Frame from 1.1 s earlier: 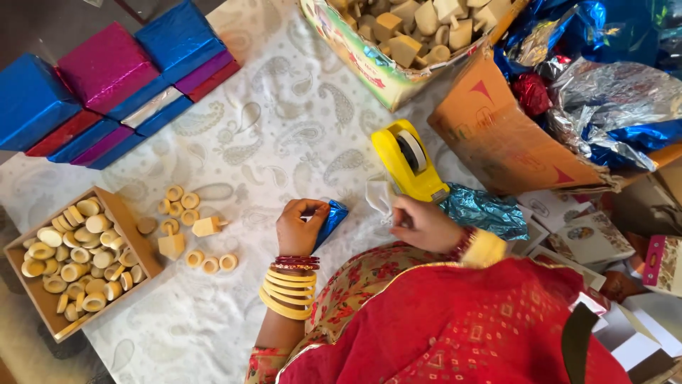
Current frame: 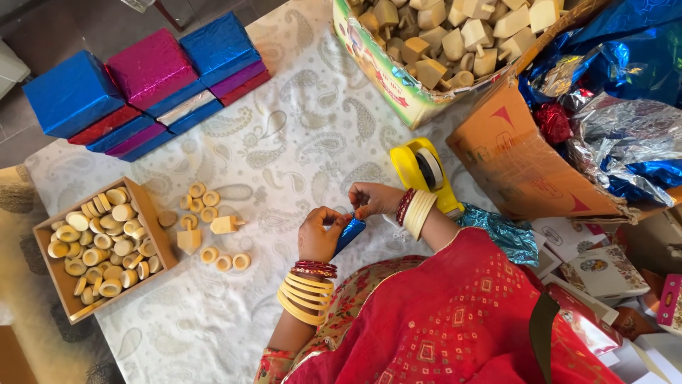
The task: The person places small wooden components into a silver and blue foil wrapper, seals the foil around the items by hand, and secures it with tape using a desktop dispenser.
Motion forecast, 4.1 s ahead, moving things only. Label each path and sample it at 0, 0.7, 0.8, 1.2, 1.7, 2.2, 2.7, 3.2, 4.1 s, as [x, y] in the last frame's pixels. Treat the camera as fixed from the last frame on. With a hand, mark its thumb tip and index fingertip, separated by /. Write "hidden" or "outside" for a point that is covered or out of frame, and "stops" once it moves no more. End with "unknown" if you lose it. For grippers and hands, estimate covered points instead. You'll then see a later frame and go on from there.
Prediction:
blue foil-wrapped box: [347, 233] [312, 225] [318, 228] [320, 232] [327, 232] [326, 201] [332, 204] [328, 214] [179, 52]
left hand: [345, 217]/[339, 218] [286, 208]/[283, 198] [292, 216]/[290, 206] [261, 225]/[276, 199] [328, 271]/[312, 214] [312, 231]/[293, 199] [311, 221]/[294, 204] [307, 243]/[277, 217] [313, 233]/[300, 216]
right hand: [357, 216]/[352, 203] [347, 233]/[343, 191] [343, 247]/[331, 190] [347, 262]/[321, 203] [351, 263]/[321, 209] [343, 199]/[338, 175] [346, 209]/[346, 181] [345, 240]/[331, 186] [201, 85]/[151, 8]

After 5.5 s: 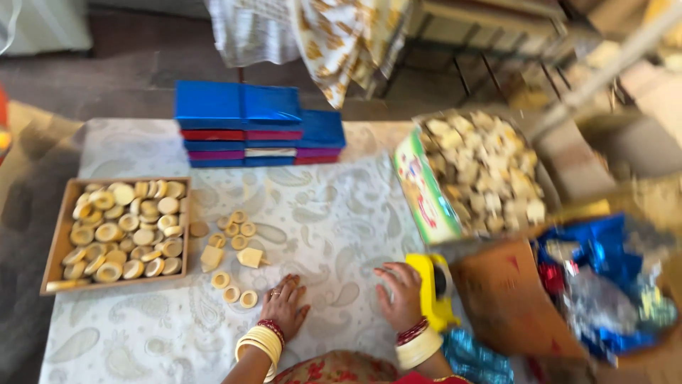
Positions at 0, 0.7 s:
left hand: [308, 310]/[303, 290] [308, 286]/[300, 277]
right hand: [378, 287]/[377, 271] [528, 353]/[536, 343]

